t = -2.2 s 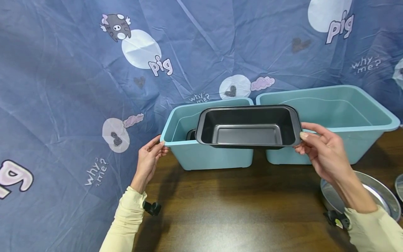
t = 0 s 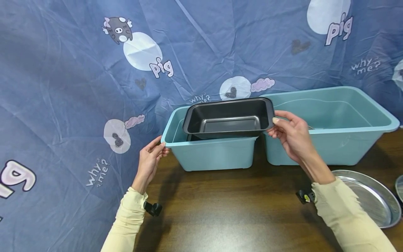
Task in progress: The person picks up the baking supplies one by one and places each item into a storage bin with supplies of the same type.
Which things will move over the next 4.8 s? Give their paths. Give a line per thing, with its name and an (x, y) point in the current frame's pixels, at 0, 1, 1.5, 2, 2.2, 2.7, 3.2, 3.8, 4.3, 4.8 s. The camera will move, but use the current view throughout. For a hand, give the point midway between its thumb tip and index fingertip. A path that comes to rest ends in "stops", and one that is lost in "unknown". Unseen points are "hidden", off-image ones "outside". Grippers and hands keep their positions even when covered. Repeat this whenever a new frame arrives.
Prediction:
black rectangular loaf pan: (229, 119) (221, 120) (218, 121) (220, 126) (218, 133) stops
left hand: (165, 139) (165, 139) (165, 139) (164, 139) (164, 140) (165, 140) (164, 140) (163, 146) (170, 155) (182, 159)
right hand: (266, 117) (253, 114) (246, 113) (239, 115) (238, 116) (246, 115) (251, 119) (260, 123) (271, 125) (287, 128)

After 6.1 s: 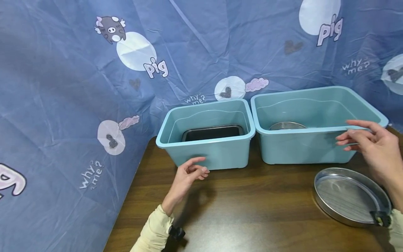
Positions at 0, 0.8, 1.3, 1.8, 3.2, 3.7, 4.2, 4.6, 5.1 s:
left hand: (204, 162) (228, 164) (245, 168) (263, 171) (293, 175) (300, 178) (305, 178) (307, 179) (309, 181)
right hand: (337, 125) (365, 123) (377, 122) (380, 122) (376, 116) (374, 115) (371, 115) stops

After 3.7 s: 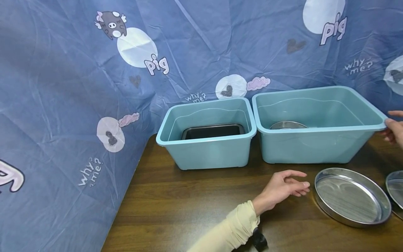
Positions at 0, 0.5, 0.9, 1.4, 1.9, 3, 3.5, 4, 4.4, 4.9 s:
round metal sieve: (353, 197) (353, 197) (353, 197) (353, 197) (352, 196) (353, 197) (356, 199) (358, 198) (357, 193) (354, 187)
left hand: (301, 178) (306, 178) (309, 179) (310, 181) (312, 184) (313, 184) (314, 185) (316, 183) (314, 178) (310, 172)

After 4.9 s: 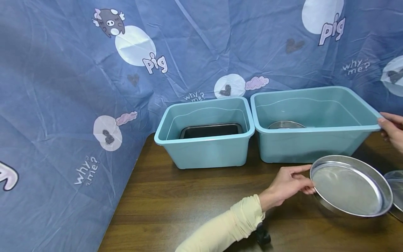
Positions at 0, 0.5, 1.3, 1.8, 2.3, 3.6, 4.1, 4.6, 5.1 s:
round metal sieve: (351, 186) (353, 179) (356, 169) (355, 157) (352, 148) (344, 133) (336, 127) (332, 124) (329, 120)
left hand: (308, 172) (308, 166) (309, 156) (307, 146) (304, 140) (299, 129) (293, 125) (291, 121) (290, 118)

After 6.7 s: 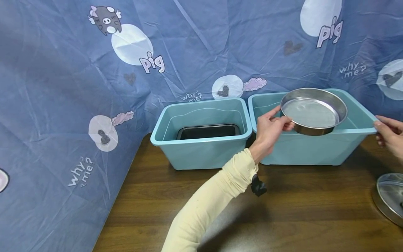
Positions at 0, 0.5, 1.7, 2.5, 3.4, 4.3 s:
round metal sieve: (314, 111) (312, 110) (294, 127) stops
left hand: (280, 112) (279, 111) (286, 115) (294, 123) (301, 131) (308, 141)

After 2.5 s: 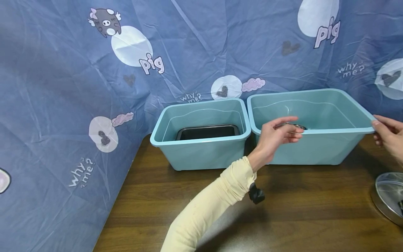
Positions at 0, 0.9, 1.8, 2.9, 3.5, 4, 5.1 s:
left hand: (292, 123) (300, 131) (306, 141) (314, 155) (319, 160) (327, 165) (342, 176)

